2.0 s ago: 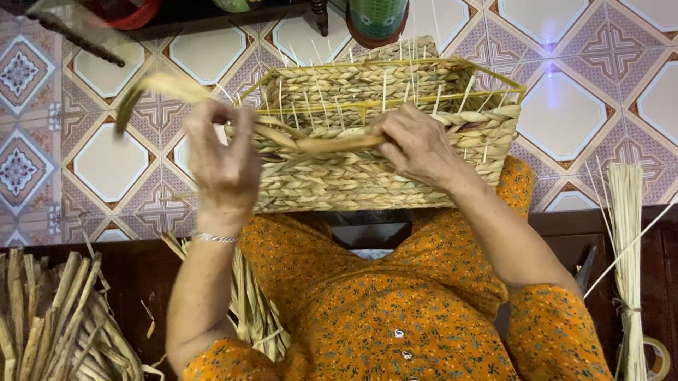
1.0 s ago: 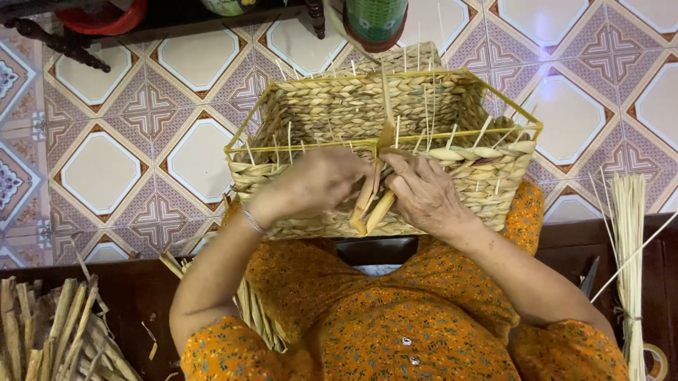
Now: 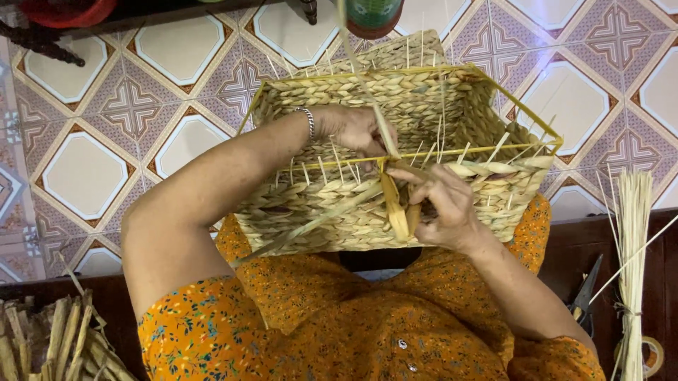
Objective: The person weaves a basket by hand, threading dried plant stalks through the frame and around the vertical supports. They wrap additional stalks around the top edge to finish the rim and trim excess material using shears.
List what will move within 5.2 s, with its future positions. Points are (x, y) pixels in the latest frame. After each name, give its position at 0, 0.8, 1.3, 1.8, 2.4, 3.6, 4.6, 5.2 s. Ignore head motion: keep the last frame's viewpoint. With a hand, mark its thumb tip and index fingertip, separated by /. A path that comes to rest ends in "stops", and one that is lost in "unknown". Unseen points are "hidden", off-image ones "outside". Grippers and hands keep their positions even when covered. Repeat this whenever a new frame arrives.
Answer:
woven basket with yellow wire frame: (397, 164) (392, 167) (391, 165) (387, 161) (375, 155) (366, 144) (363, 142) (369, 145)
dried weaving stalks: (395, 206) (347, 146) (353, 143) (281, 110) (274, 94) (270, 99) (315, 200) (267, 170)
left hand: (391, 160)/(394, 161) (295, 106)/(288, 92) (338, 146)/(344, 141) (355, 133)/(337, 131) (319, 142)/(310, 141) (357, 96)/(355, 104) (277, 239)/(275, 239) (284, 200)/(287, 173)
right hand: (410, 194)/(419, 202) (384, 187)/(397, 176) (385, 168)/(387, 162) (386, 165)/(386, 157) (388, 168)/(368, 162) (464, 84)/(459, 65) (448, 88)/(460, 64) (386, 128)/(381, 126)

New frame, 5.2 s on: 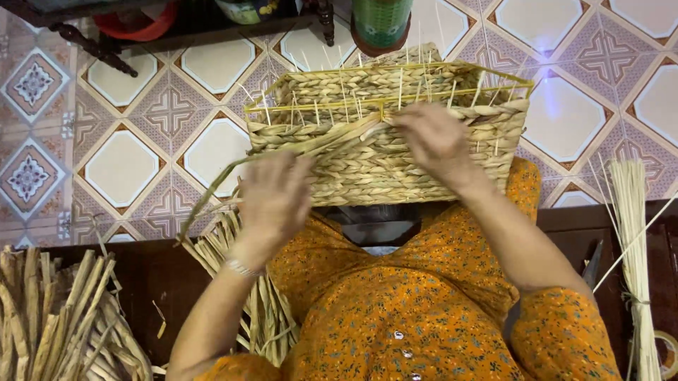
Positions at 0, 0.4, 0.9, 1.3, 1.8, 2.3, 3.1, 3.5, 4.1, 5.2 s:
woven basket with yellow wire frame: (383, 138) (385, 138) (384, 140) (385, 139) (388, 136) (388, 135) (392, 134) (389, 136) (391, 138) (397, 138)
dried weaving stalks: (291, 151) (283, 152) (268, 111) (315, 91) (298, 132) (336, 151) (291, 148) (286, 135) (315, 177) (322, 151)
left hand: (303, 182)/(309, 154) (306, 159)/(311, 145) (330, 107)/(342, 114) (363, 118)/(358, 117) (371, 153)/(373, 146) (318, 159)/(322, 155) (326, 154)/(325, 150) (343, 126)/(346, 118) (349, 161)/(355, 146) (307, 141)/(287, 127)
right hand: (400, 124)/(396, 120) (370, 132)/(364, 119) (378, 135)/(371, 130) (379, 121)/(379, 115) (369, 118)/(374, 118) (369, 112)/(371, 119) (371, 132)/(361, 118) (370, 124)/(365, 119) (357, 116)/(355, 111) (356, 124)/(356, 122)

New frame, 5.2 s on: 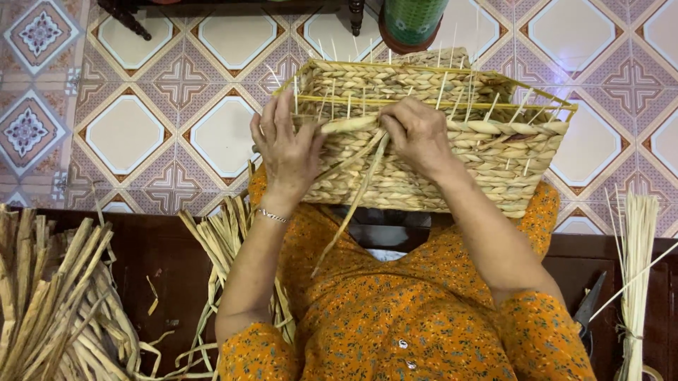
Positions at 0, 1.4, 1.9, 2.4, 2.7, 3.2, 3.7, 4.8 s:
dried weaving stalks: (344, 143) (276, 114) (318, 120) (331, 144) (327, 154) (315, 138) (305, 133) (328, 131)
left hand: (330, 131)/(314, 115) (350, 127)/(352, 125) (366, 121)/(366, 121) (331, 129)/(321, 97) (317, 155)/(313, 150) (314, 149)/(307, 153) (358, 112)/(349, 125) (337, 164)/(316, 133)
right hand: (381, 120)/(382, 118) (372, 131)/(370, 126) (384, 122)/(377, 118) (372, 129)/(372, 125) (371, 108)/(373, 111) (363, 124)/(357, 111) (375, 119)/(367, 119) (359, 101)/(370, 94)

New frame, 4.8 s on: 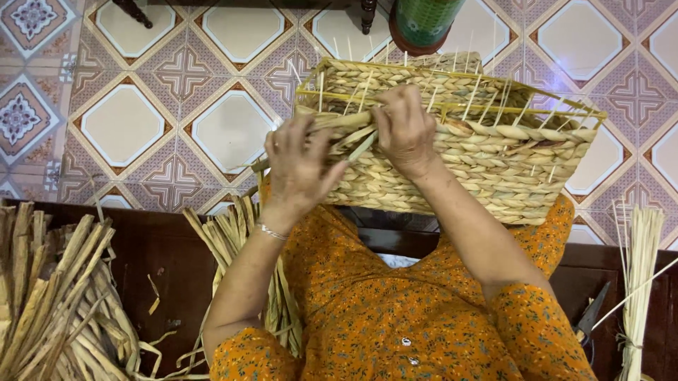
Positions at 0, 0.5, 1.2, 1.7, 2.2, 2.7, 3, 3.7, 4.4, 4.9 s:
woven basket with yellow wire frame: (445, 142) (445, 144) (448, 146) (448, 146) (449, 147) (432, 155) (430, 152) (456, 147) (484, 144) (475, 141)
dried weaving stalks: (339, 129) (302, 132) (340, 98) (337, 146) (337, 146) (326, 141) (320, 140) (350, 149) (363, 155) (354, 157)
left hand: (346, 163)/(326, 131) (340, 122)/(340, 123) (360, 118)/(361, 120) (338, 124)/(336, 99) (327, 130)/(310, 119) (310, 129)/(289, 114) (293, 133)/(285, 127) (328, 143)/(323, 148) (322, 156)/(318, 155) (332, 166)/(328, 160)
right hand: (372, 101)/(383, 94) (365, 139)/(364, 126) (387, 121)/(383, 118) (369, 133)/(373, 129) (375, 119)/(379, 113) (585, 168)/(594, 160) (560, 160)/(572, 148) (587, 141)/(601, 125) (410, 152)/(413, 132) (386, 124)/(401, 125)

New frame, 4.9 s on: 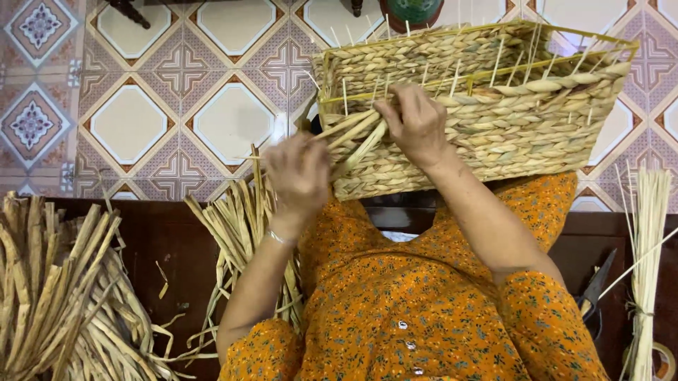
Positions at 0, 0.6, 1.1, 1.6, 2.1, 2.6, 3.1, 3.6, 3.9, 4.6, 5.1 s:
woven basket with yellow wire frame: (466, 111) (462, 112) (456, 117) (458, 115) (457, 112) (453, 112) (454, 112) (452, 114) (441, 118) (417, 124) (433, 118)
dried weaving stalks: (344, 135) (305, 132) (319, 129) (338, 144) (336, 150) (322, 142) (310, 109) (292, 123) (322, 148) (306, 156) (306, 147)
left hand: (321, 146)/(317, 139) (286, 122)/(280, 123) (374, 105)/(364, 112) (328, 129)/(319, 105) (308, 143)/(301, 137) (326, 153)/(326, 146) (346, 112)/(343, 101) (340, 143)/(343, 138) (315, 141)/(311, 146) (265, 167)/(256, 164) (194, 116)/(186, 112)
right hand: (375, 100)/(390, 100) (370, 132)/(363, 118) (384, 117)/(379, 112) (365, 129)/(362, 119) (358, 112)/(368, 108) (355, 132)/(347, 120) (361, 124)/(360, 125) (354, 122)/(354, 120) (345, 124)/(352, 128) (350, 121)/(345, 114) (351, 118)/(351, 112)

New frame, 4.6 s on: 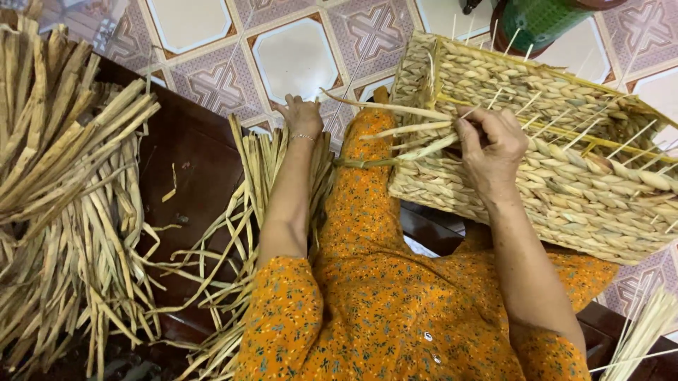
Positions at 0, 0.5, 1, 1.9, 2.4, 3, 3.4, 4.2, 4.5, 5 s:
woven basket with yellow wire frame: (535, 153) (555, 155) (574, 155) (578, 155) (578, 156) (580, 156) (582, 160) (576, 158) (578, 153) (580, 152)
dried weaving stalks: (397, 132) (405, 124) (409, 108) (405, 131) (378, 112) (447, 169) (422, 186) (436, 174) (438, 140) (375, 121)
long tan dried stalk: hidden (282, 95) (261, 161) (278, 160) (301, 145) (284, 158) (284, 180) (281, 189) (283, 182) (324, 179)
left hand: (317, 119)/(309, 113) (310, 38)/(302, 29) (451, 126)/(454, 112) (396, 168)/(393, 156) (309, 74)/(303, 78) (434, 150)/(447, 133) (413, 149)/(432, 126) (432, 114)/(435, 118) (402, 81)/(397, 82) (308, 90)/(298, 92)
right hand: (461, 119)/(464, 109) (465, 117)/(472, 111) (458, 134)/(464, 135) (444, 109)/(452, 112) (449, 130)/(445, 114) (440, 151)/(463, 148) (437, 157)/(456, 166) (448, 148)/(452, 149) (489, 170)/(492, 140) (456, 134)/(456, 128)

